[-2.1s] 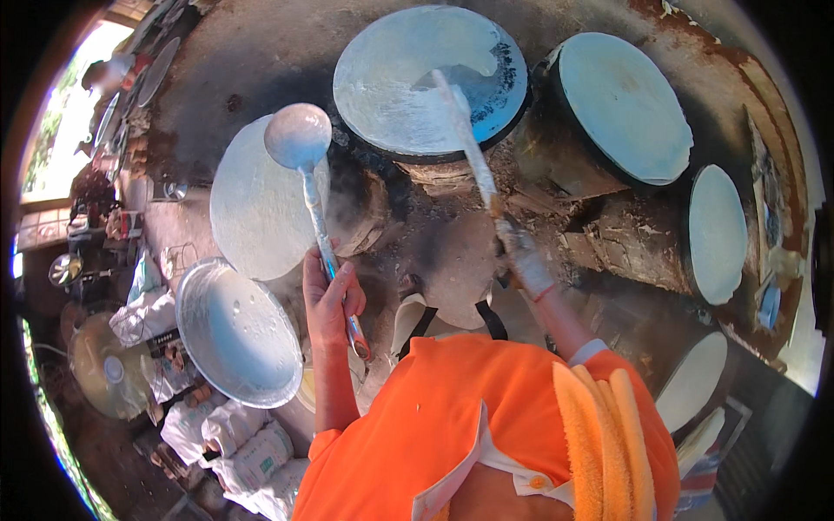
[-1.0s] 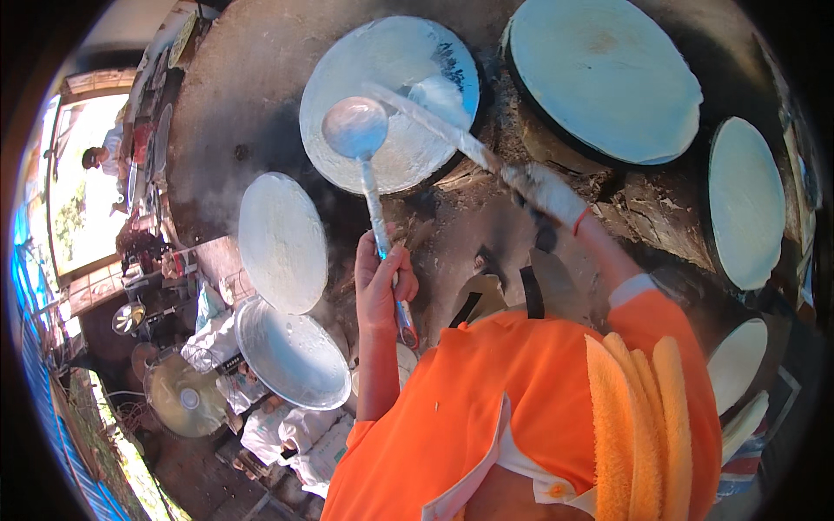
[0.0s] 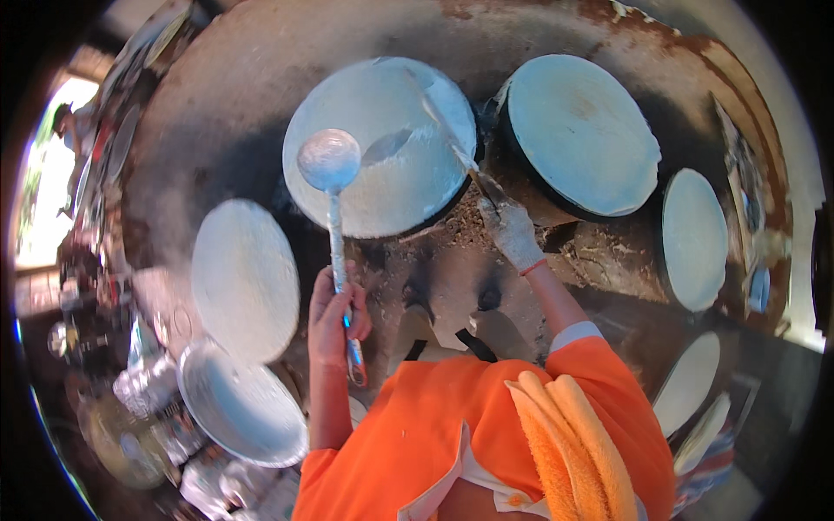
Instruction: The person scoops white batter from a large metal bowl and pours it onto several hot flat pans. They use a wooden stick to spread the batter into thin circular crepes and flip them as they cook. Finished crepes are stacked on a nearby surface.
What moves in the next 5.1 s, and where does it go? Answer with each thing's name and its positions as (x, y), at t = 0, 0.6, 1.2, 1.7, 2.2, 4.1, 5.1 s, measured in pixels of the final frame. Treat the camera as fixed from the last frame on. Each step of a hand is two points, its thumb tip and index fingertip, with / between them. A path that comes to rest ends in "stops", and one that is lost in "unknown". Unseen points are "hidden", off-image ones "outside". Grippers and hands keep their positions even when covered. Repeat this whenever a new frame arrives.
metal ladle: (335, 228) (326, 279) (324, 281) (325, 205) (331, 235) (454, 180) (654, 200)
long flat wooden spreader stick: (456, 146) (454, 169) (450, 182) (413, 169) (436, 192) (444, 224) (635, 242)
round crepe with browned center: (582, 133) (582, 133) (582, 133) (582, 133) (582, 133) (589, 128) (692, 246)
left hand: (347, 285)/(350, 266) (344, 325)/(347, 306) (339, 323)/(347, 308) (325, 231)/(335, 225) (343, 258)/(337, 261) (468, 249)/(461, 221) (639, 261)/(636, 234)
right hand: (490, 202)/(491, 180) (472, 230)/(478, 212) (481, 244)/(479, 222) (460, 220)/(456, 200) (445, 239)/(439, 240) (646, 190)/(647, 173) (704, 293)/(706, 301)

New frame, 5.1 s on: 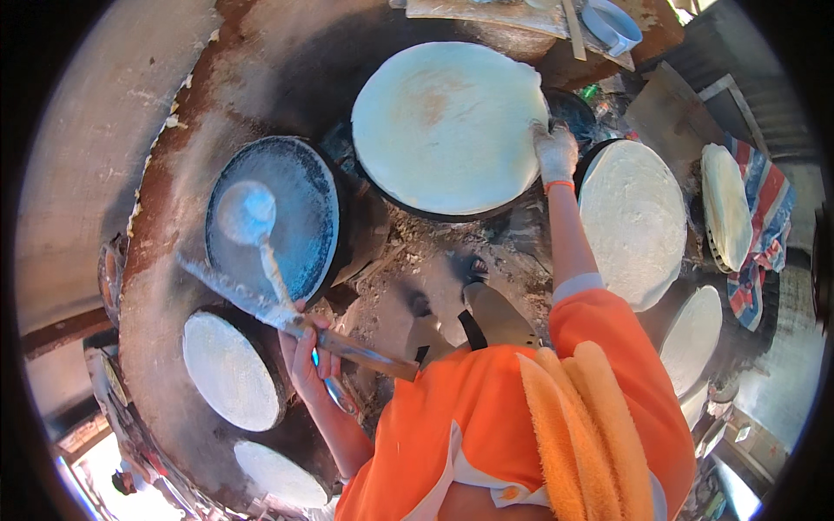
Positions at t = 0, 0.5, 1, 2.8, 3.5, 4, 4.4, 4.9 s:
metal ladle: (272, 271) (305, 231) (450, 217) (567, 274) (358, 296) (303, 447) (312, 491) (320, 508)
long flat wooden spreader stick: (289, 323) (306, 278) (434, 270) (544, 305) (363, 323) (293, 309) (271, 278) (249, 285)
round crepe with browned center: (450, 128) (509, 114) (634, 221) hidden hidden hidden hidden hidden
left hand: (305, 330)/(297, 302) (315, 287)/(316, 262) (448, 286)/(446, 254) (544, 322)/(548, 297) (391, 345)/(380, 322) (331, 454)/(323, 446) (333, 495)/(326, 490) (341, 518)/(332, 510)
right hand: (539, 124)/(557, 120) (562, 143)/(573, 140) (661, 263)/(662, 264) (635, 329)/(630, 323) (488, 250)/(478, 238) (346, 340)/(346, 334) (293, 299)/(297, 292) (289, 316)/(289, 306)

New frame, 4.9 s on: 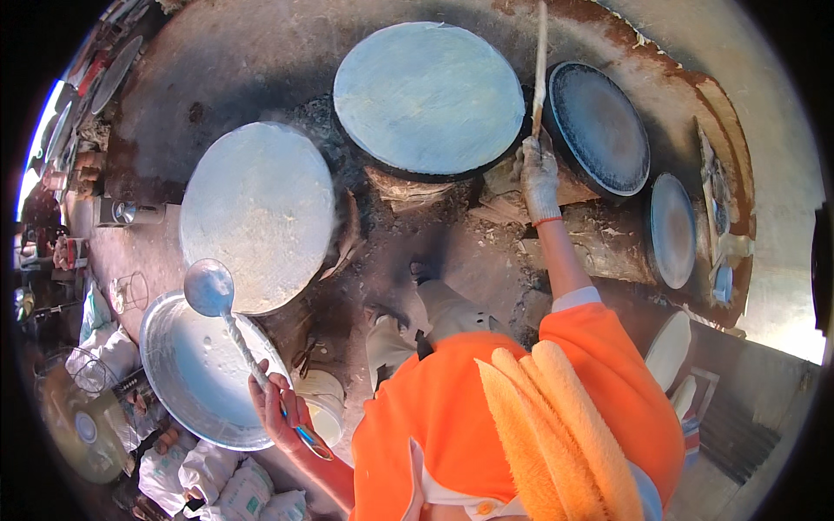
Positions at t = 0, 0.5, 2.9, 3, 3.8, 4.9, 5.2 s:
metal ladle: (242, 345) (239, 431) (476, 210) (513, 195) (639, 139) (632, 123) (607, 104)
long flat wooden spreader stick: (540, 91) (296, 380) (521, 244) (540, 225) (639, 190) (661, 167) (637, 135)
left hand: (265, 385)/(261, 362) (255, 441)/(252, 430) (458, 261)/(466, 254) (494, 237)/(501, 234) (606, 144)/(625, 137) (614, 136)/(619, 118) (591, 133)/(595, 114)
right hand: (521, 140)/(521, 135) (312, 376)/(319, 380) (540, 295)/(524, 290) (551, 289)/(536, 283) (624, 226)/(626, 215) (644, 191)/(650, 184) (635, 168)/(637, 154)

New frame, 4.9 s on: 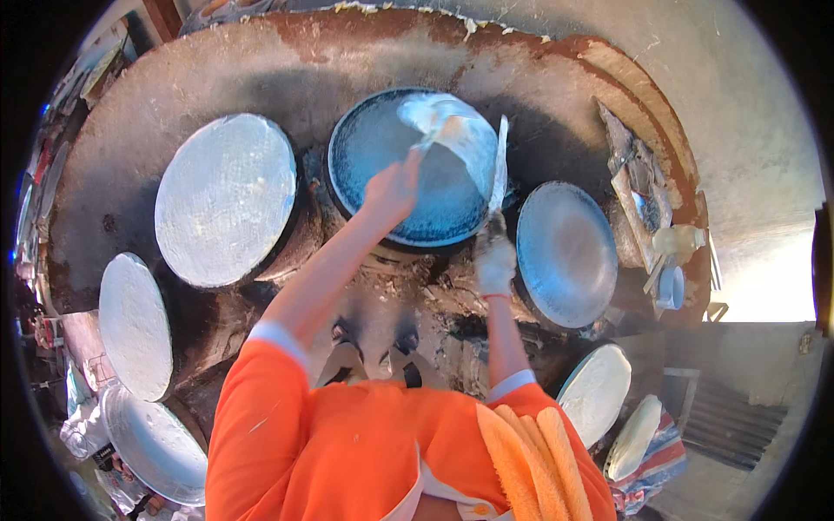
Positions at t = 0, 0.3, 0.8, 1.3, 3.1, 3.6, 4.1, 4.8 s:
metal ladle: (425, 145) (389, 135) (362, 133) (313, 195) hidden hidden (282, 175) (379, 201)
long flat wooden spreader stick: (499, 182) (452, 153) (463, 141) (438, 145) (384, 238) (398, 226) (432, 243) (455, 227)
left hand: (398, 175)/(404, 147) (373, 181)/(374, 154) (363, 194)/(352, 168) (310, 252)/(304, 220) unknown
right hand: (473, 226)/(489, 210) (455, 199)/(461, 177) (463, 201)/(463, 181) (455, 190)/(445, 178) (390, 273)/(384, 282) (407, 304)/(405, 306) (445, 312)/(435, 314) (443, 258)/(450, 239)

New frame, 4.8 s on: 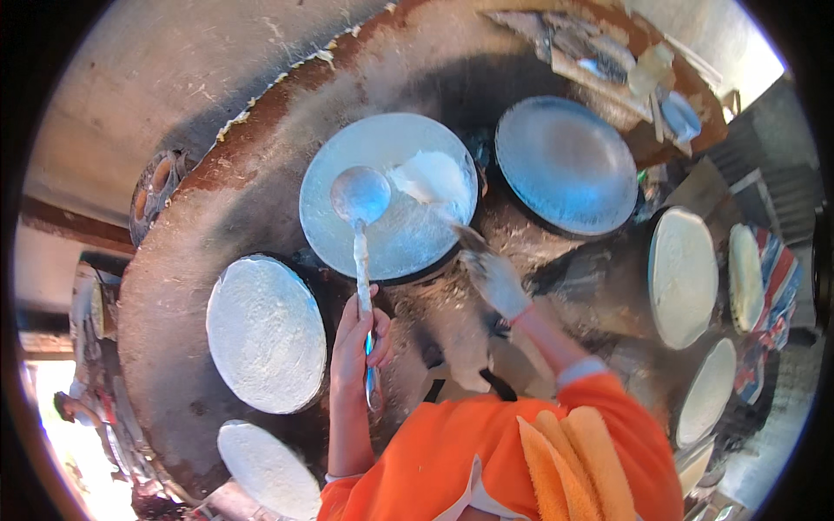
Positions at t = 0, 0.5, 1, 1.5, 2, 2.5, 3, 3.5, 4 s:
metal ladle: (362, 260) (359, 262) (360, 229) (381, 281) (505, 108) (585, 159) (576, 130) (502, 129) (507, 140)
long flat wooden spreader stick: (452, 221) (423, 217) (451, 231) (416, 242) (474, 217) (612, 195) (608, 186) (585, 156) (573, 155)
left hand: (371, 306)/(379, 285) (365, 295)/(376, 283) (368, 252)/(370, 253) (367, 308)/(388, 299) (475, 157)/(513, 156) (565, 196)/(571, 175) (549, 158)/(560, 138) (500, 166)/(492, 144) (514, 180)/(505, 160)
right hand: (461, 255)/(456, 235) (461, 266)/(456, 245) (479, 285)/(470, 270) (454, 289)/(450, 293) (500, 281)/(496, 281) (595, 248)/(594, 237) (592, 230)/(596, 224) (582, 202)/(584, 199) (590, 199)/(585, 207)

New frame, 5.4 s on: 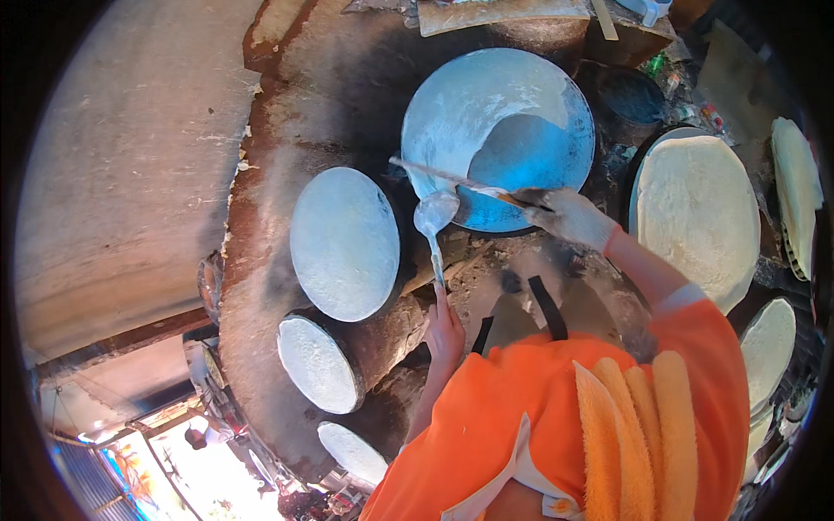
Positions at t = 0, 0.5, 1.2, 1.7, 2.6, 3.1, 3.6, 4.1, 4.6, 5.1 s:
metal ladle: (435, 254) (320, 242) (346, 334) (373, 276) (447, 237) (473, 191) (410, 208) (437, 208) (425, 207) (403, 267)
long flat wooden spreader stick: (469, 184) (442, 207) (511, 235) (539, 184) (563, 195) (570, 128) (525, 176) (546, 177) (507, 190) (553, 204)
left hand: (452, 309)/(437, 285) (349, 292)/(342, 265) (373, 376)/(361, 350) (397, 322)/(389, 295) (465, 296)/(457, 259) (462, 261)/(465, 226) (403, 262)/(405, 251) (432, 239)/(444, 221) (436, 239)/(436, 229) (384, 298)/(407, 288)
right hand: (542, 206)/(527, 194) (462, 270)/(460, 264) (502, 291)/(497, 298) (543, 270)/(541, 266) (584, 257)/(584, 265) (572, 162)/(578, 171) (533, 237)/(536, 224) (567, 235)/(566, 226) (542, 249)/(537, 244) (541, 251)/(540, 239)

